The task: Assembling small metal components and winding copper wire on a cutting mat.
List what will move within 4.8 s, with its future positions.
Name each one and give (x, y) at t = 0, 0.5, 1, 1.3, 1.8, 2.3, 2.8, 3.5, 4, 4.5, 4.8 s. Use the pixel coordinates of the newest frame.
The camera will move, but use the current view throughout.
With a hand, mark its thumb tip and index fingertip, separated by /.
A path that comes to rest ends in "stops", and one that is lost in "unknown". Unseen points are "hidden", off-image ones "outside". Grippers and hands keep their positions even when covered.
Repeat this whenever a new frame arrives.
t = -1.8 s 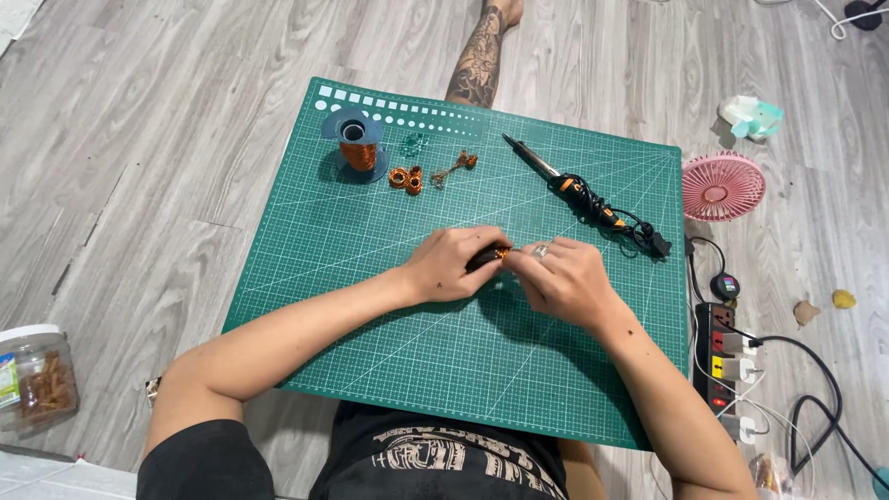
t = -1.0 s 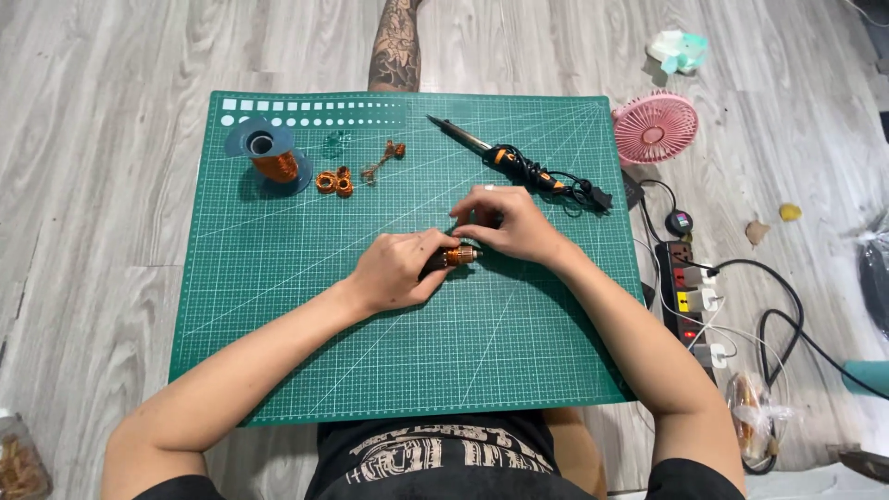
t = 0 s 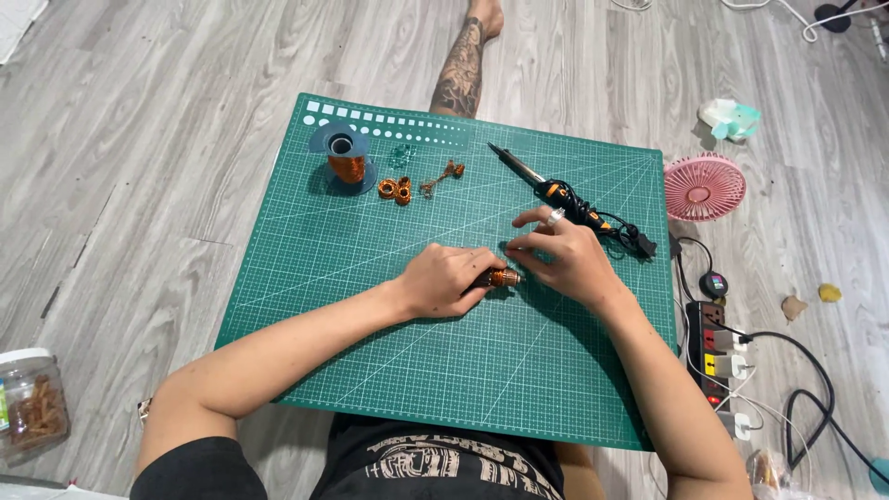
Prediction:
dark-handled hand tool wrapped with copper wire: (488, 278) (487, 269) (473, 243) (472, 243) (479, 256) (477, 270) (480, 274) (466, 245) (461, 237) stops
left hand: (489, 289)/(498, 265) (495, 279)/(498, 254) (488, 253)/(483, 224) (486, 252)/(482, 226) (487, 267)/(492, 240) (490, 282)/(487, 254) (491, 287)/(498, 255) (485, 254)/(485, 227) (481, 244)/(479, 224) stops
right hand: (516, 256)/(512, 246) (519, 262)/(513, 250) (505, 259)/(503, 246) (500, 266)/(500, 258) (500, 267)/(499, 261) (510, 251)/(506, 242) (509, 244)/(511, 239) (505, 253)/(503, 245) (491, 264)/(491, 256) stops

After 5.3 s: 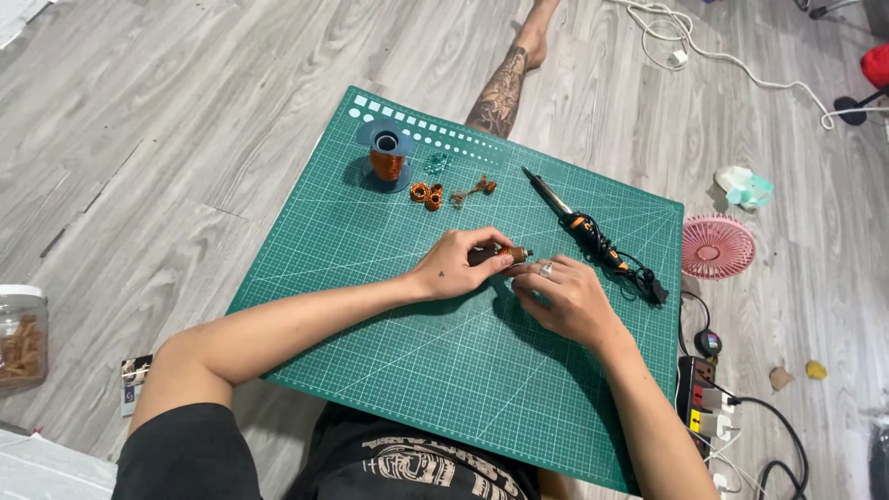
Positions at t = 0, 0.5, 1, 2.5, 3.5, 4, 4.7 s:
dark-handled hand tool wrapped with copper wire: (489, 254) (493, 258) (496, 277) (490, 270) (488, 263) (477, 240) (474, 242)
left hand: (509, 261)/(511, 250) (506, 263)/(512, 258) (510, 290)/(518, 277) (511, 286)/(514, 266) (508, 277)/(510, 255) (497, 249)/(496, 236) (492, 256)/(493, 234)
right hand: (521, 296)/(521, 289) (527, 281)/(526, 277) (552, 249)/(554, 250) (563, 255)/(555, 252) (562, 285)/(548, 284) (597, 232)/(585, 222) (663, 228)/(650, 217)

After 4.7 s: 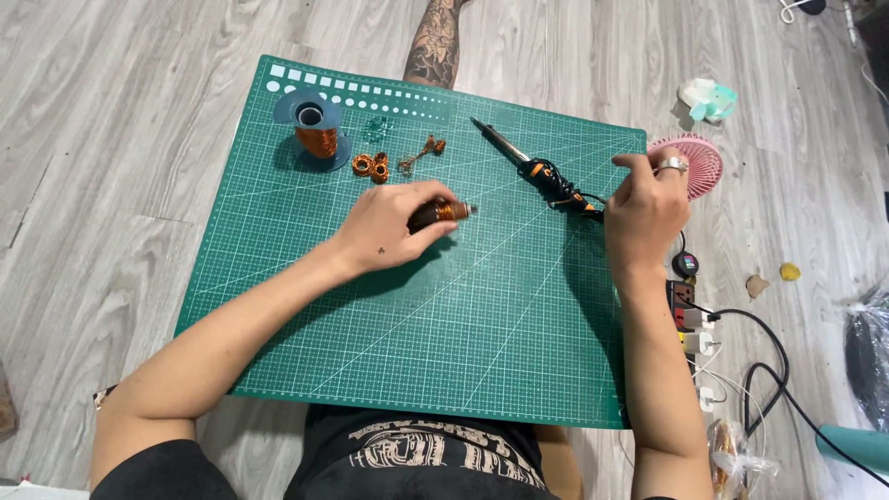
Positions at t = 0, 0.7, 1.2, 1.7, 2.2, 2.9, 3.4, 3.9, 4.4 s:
dark-handled hand tool wrapped with copper wire: (432, 214) (428, 246) (415, 256) (419, 254) (420, 248) (425, 228) (426, 174) (421, 186) (411, 182)
left hand: (454, 227)/(452, 202) (438, 263)/(441, 238) (412, 275)/(427, 256) (420, 260)/(433, 251) (425, 229)/(421, 211) (437, 252)/(431, 205) (432, 177)/(430, 138) (433, 181)/(435, 158) (444, 218)/(427, 193)
right hand: (636, 173)/(622, 162) (676, 174)/(667, 150) (673, 172)/(663, 153) (454, 267)/(449, 239) (474, 251)/(475, 246) (489, 254)/(490, 252) (507, 262)/(500, 257) (577, 190)/(576, 194) (602, 182)/(601, 156)

